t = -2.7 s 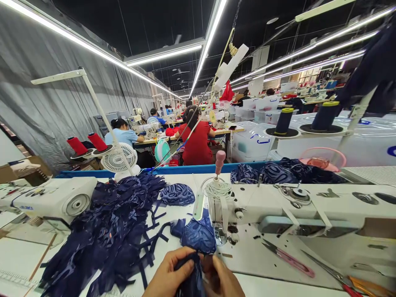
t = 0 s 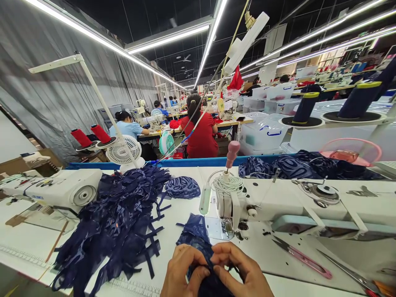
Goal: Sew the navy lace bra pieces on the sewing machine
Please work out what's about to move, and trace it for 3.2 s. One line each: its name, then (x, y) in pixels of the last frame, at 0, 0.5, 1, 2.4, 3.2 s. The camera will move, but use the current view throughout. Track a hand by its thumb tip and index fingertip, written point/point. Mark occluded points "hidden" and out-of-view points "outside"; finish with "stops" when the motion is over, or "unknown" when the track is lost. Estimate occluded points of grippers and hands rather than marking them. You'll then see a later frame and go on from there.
left hand: (205, 264)/(204, 269) (205, 265)/(203, 269) (205, 266)/(205, 271) (207, 265)/(204, 269) (199, 273)/(209, 285)
right hand: (215, 264)/(213, 252) (214, 267)/(212, 260) (219, 267)/(215, 268) (228, 271)/(231, 280) (233, 272)/(226, 280)

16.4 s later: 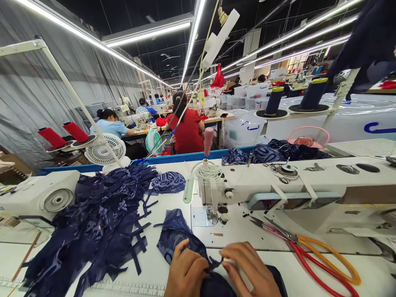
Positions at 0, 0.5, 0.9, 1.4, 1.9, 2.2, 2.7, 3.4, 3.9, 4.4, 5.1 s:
navy lace bra piece: (192, 249) (192, 249) (190, 250) (190, 252) (194, 272) (196, 274) (159, 255) (167, 229) (174, 215) (177, 206) (178, 209)
left hand: (195, 263)/(206, 268) (197, 260)/(203, 266) (196, 260)/(204, 265) (195, 265)/(201, 275) (190, 267)/(190, 272) (196, 277)/(194, 278) (147, 227)/(146, 231) (204, 243)/(203, 249) (201, 230)/(206, 231) (205, 221)/(208, 223) (201, 223)/(209, 223)
right hand: (225, 265)/(219, 258) (210, 260)/(212, 268) (212, 263)/(211, 273) (215, 273)/(209, 281) (217, 283)/(213, 283) (216, 280)/(219, 290) (164, 226)/(160, 230) (208, 230)/(200, 233) (229, 221)/(218, 227) (232, 223)/(222, 229) (221, 225)/(212, 222)

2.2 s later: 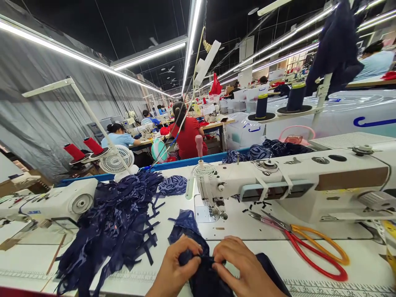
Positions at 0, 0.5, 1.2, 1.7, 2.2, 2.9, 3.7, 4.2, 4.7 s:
navy lace bra piece: (199, 256) (168, 243) (174, 225) (180, 213) (182, 205) (183, 208) (183, 211) stops
left hand: (199, 257)/(197, 259) (157, 220)/(156, 225) (206, 234)/(206, 240) (205, 226)/(209, 226) (208, 216)/(211, 218) (203, 218)/(210, 218) stops
right hand: (216, 261)/(219, 268) (171, 220)/(167, 224) (210, 224)/(203, 227) (228, 214)/(218, 221) (231, 216)/(222, 223) (223, 220)/(214, 218) (231, 229)/(217, 225) (229, 231)/(217, 224) (232, 233)/(216, 227)

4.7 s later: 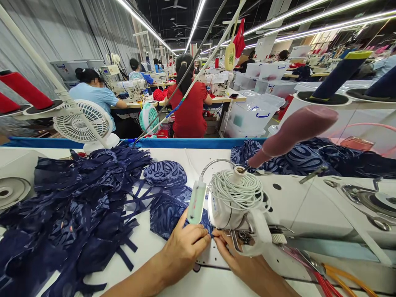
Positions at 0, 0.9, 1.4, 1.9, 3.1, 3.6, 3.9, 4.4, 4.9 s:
left hand: (204, 239)/(213, 237) (202, 238)/(212, 238) (203, 238)/(213, 237) (207, 242)/(214, 238) (212, 242)/(215, 240) (211, 238)/(216, 234) (208, 235)/(215, 234) (200, 230)/(215, 230) (196, 232)/(216, 228)

